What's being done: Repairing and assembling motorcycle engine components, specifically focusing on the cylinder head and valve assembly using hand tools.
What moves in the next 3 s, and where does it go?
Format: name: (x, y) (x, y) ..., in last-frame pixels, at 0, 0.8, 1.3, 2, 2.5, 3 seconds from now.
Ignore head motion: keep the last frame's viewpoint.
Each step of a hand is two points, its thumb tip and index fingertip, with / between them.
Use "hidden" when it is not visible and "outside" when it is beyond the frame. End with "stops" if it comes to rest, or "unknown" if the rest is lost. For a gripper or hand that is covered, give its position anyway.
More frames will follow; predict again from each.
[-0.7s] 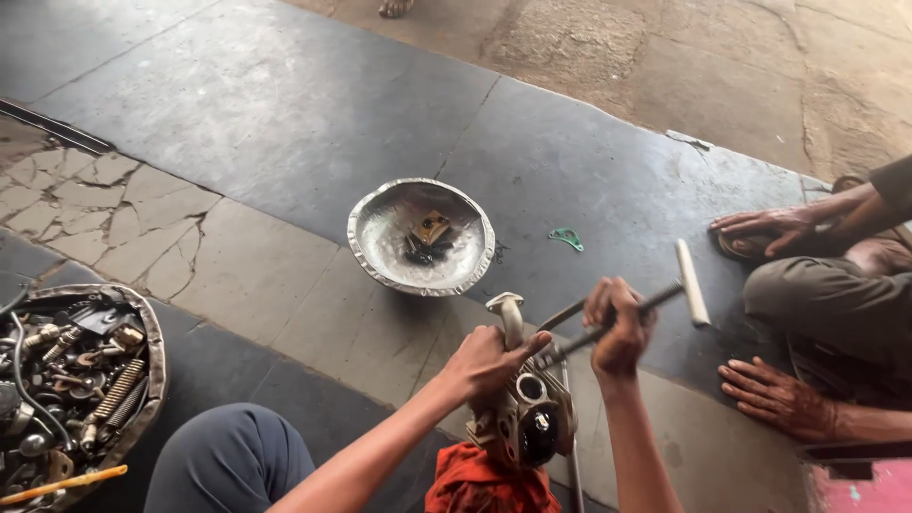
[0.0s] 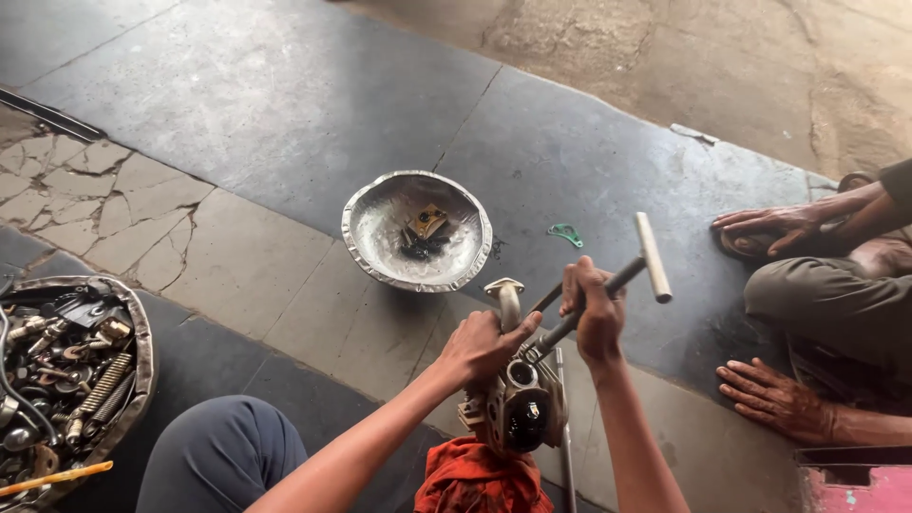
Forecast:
T-handle socket wrench: (596, 299) (604, 284) (555, 274) (547, 278) (546, 264) (545, 264)
metal cylinder head with intake pipe: (519, 392) (541, 387) (534, 382) (524, 391) (525, 377) (526, 375)
left hand: (537, 318)/(505, 353) (543, 314)/(525, 341) (519, 306)/(506, 327) (518, 313)/(500, 339) (518, 305)/(498, 329) (517, 302)/(503, 338)
right hand: (588, 263)/(583, 305) (694, 251)/(661, 220) (592, 215)/(580, 188) (592, 195)/(561, 205) (590, 190)/(556, 203) (597, 188)/(556, 200)

